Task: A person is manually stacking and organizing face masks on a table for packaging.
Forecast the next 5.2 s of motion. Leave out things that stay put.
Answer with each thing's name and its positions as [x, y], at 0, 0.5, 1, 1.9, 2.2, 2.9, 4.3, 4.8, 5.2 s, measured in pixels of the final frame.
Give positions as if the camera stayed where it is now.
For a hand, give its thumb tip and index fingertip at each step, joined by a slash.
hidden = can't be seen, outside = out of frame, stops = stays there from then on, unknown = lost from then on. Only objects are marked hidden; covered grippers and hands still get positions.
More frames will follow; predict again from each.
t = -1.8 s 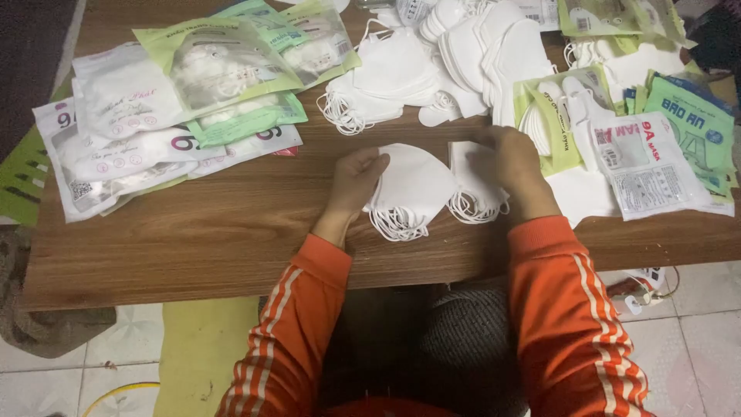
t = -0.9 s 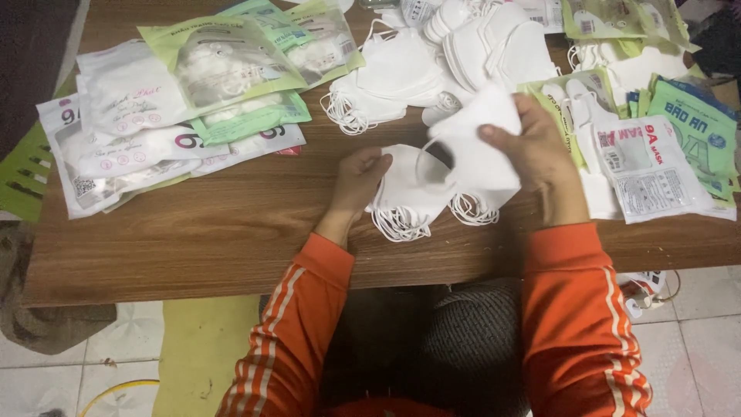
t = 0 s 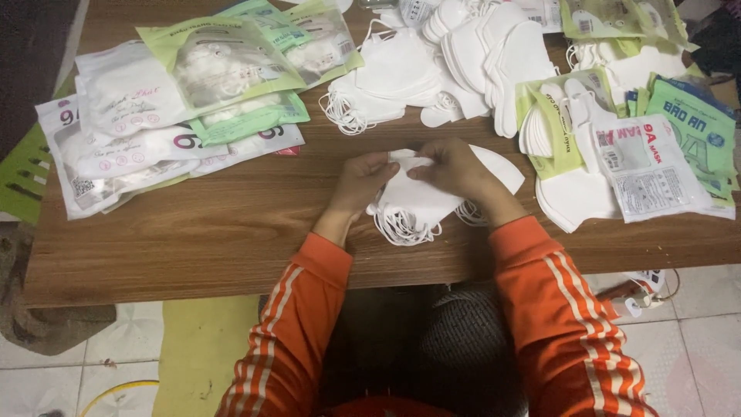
white face mask: [493, 171] [493, 171] [493, 171] [480, 179] [492, 152] [419, 190] hidden hidden hidden
white face mask: hidden hidden hidden hidden hidden hidden [481, 166] [459, 165] [428, 187]
right hand: [413, 175]/[414, 168] [397, 182]/[394, 170] [440, 150]/[438, 136] [486, 161]/[490, 149] [513, 129]/[519, 121] [420, 167]/[424, 159] [493, 145]/[498, 134] [472, 138]/[479, 119] [436, 159]/[438, 153]

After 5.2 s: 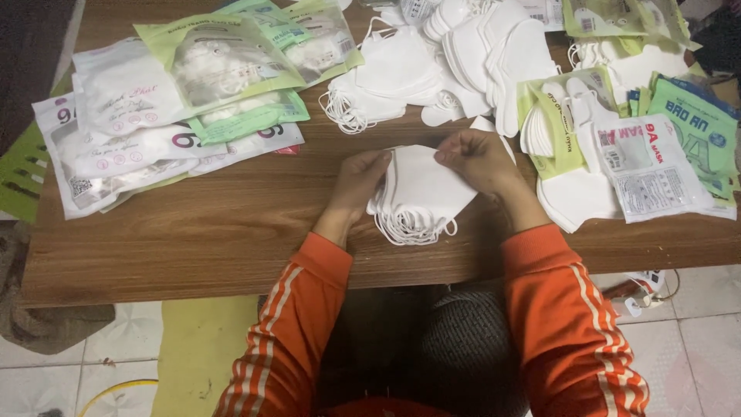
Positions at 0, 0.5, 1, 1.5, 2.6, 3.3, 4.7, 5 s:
white face mask: hidden hidden [460, 155] [421, 183] hidden hidden hidden hidden
white face mask: hidden hidden hidden [495, 146] [478, 152] [472, 156] [419, 179] [421, 179]
right hand: [436, 156]/[439, 150] [430, 154]/[428, 151] [478, 124]/[479, 119] [431, 156]/[431, 154] [491, 152]/[502, 142] [483, 159]/[494, 141] [423, 177]/[429, 158] [428, 183]/[434, 164]

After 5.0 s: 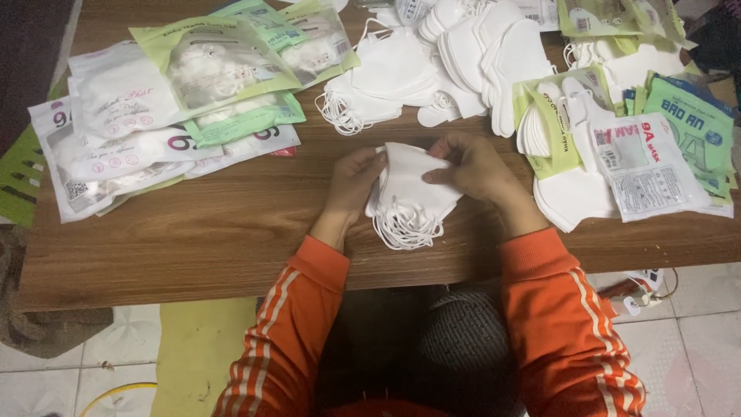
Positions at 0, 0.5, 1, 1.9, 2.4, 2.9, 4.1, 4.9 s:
stack of white face masks: [411, 198] [408, 200] [414, 198] [416, 201] [421, 217] [461, 186] [477, 183] [477, 183]
white face mask: [418, 180] [423, 170] [418, 174] [417, 176] [391, 170] [373, 160] [384, 175] [371, 173]
white face mask: hidden hidden hidden hidden hidden hidden [470, 158] [415, 172]
left hand: [385, 155]/[388, 154] [386, 153]/[390, 154] [390, 155]/[394, 154] [381, 146]/[389, 146] [362, 145]/[362, 130] [338, 140]/[336, 127] [360, 149]/[364, 139] [364, 147]/[373, 141]
right hand: [425, 183]/[431, 164] [428, 168]/[435, 162] [419, 172]/[425, 166] [418, 163]/[425, 164] [409, 213]/[405, 167] [461, 183]/[468, 166] [470, 164]/[483, 142] [419, 156]/[424, 146]

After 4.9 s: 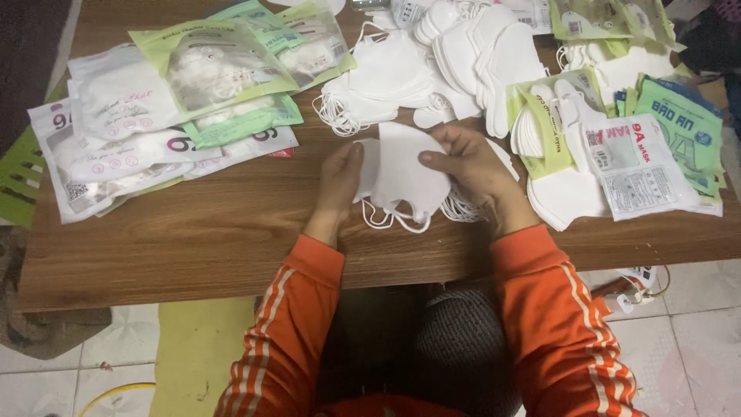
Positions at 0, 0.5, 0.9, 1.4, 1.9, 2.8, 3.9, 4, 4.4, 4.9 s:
white face mask: [411, 170] [400, 177] [393, 176] hidden hidden hidden hidden hidden hidden hidden
white face mask: hidden [483, 155] [483, 155] [468, 158] [454, 143] [392, 174] hidden hidden hidden hidden
white face mask: hidden hidden hidden hidden hidden [484, 161] [464, 146] [463, 146] [415, 157] [400, 166]
right hand: [415, 155]/[420, 145] [404, 163]/[410, 158] [403, 159]/[408, 149] [473, 161]/[493, 130] [485, 121]/[488, 116] [407, 154]/[409, 151] [491, 127]/[491, 119] [489, 127]/[489, 118] [437, 137]/[437, 130] [426, 147]/[426, 145]

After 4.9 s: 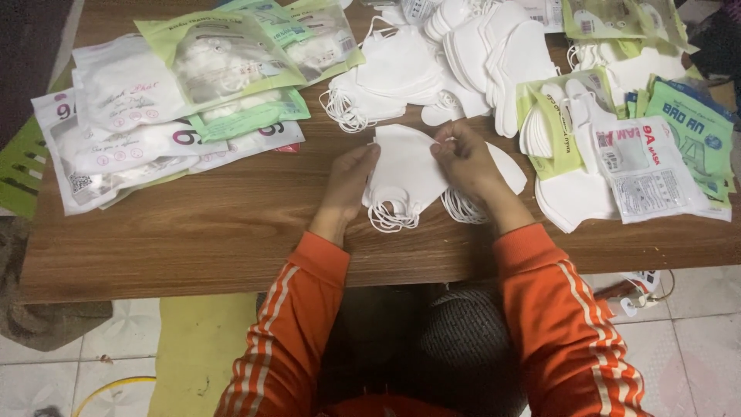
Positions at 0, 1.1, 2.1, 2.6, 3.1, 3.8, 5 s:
white face mask: [500, 168] [419, 149] hidden hidden hidden hidden hidden
white face mask: hidden hidden [478, 166] [482, 166] [417, 180] [409, 177] hidden
left hand: [377, 147]/[385, 145] [373, 152]/[374, 131] [376, 143]/[379, 142] [375, 144]/[375, 145] [379, 146]/[383, 144] stops
right hand: [433, 146]/[433, 145] [458, 129]/[458, 120] [476, 163]/[485, 134] [497, 140]/[497, 131] [419, 156]/[423, 149] [431, 149]/[435, 138] [486, 169]/[491, 154]

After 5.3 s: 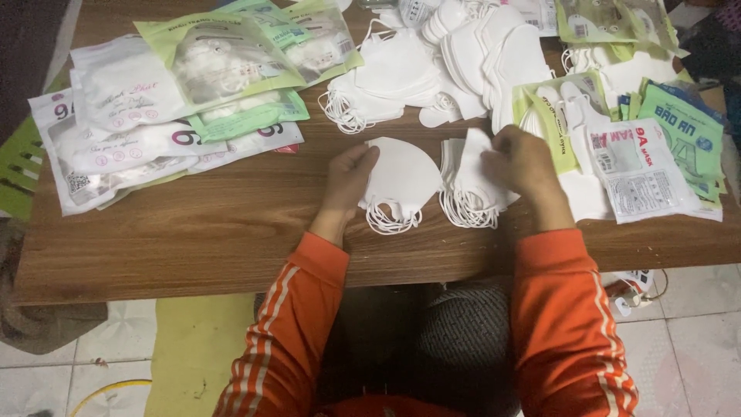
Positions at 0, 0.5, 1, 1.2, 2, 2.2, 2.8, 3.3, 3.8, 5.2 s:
white face mask: [482, 169] [414, 176] [407, 183] [408, 183] hidden hidden hidden hidden hidden hidden
white face mask: hidden hidden [494, 168] [494, 168] [475, 169] [474, 169] [479, 171] [428, 180] [414, 182] [415, 189]
right hand: [489, 157]/[495, 147] [408, 171]/[418, 152] [405, 172]/[411, 158] [404, 173]/[410, 161] [475, 168]/[477, 139] [474, 171]/[482, 150] [493, 154]/[494, 139] [427, 156]/[431, 144] [408, 157]/[414, 144] [409, 156]/[408, 152]

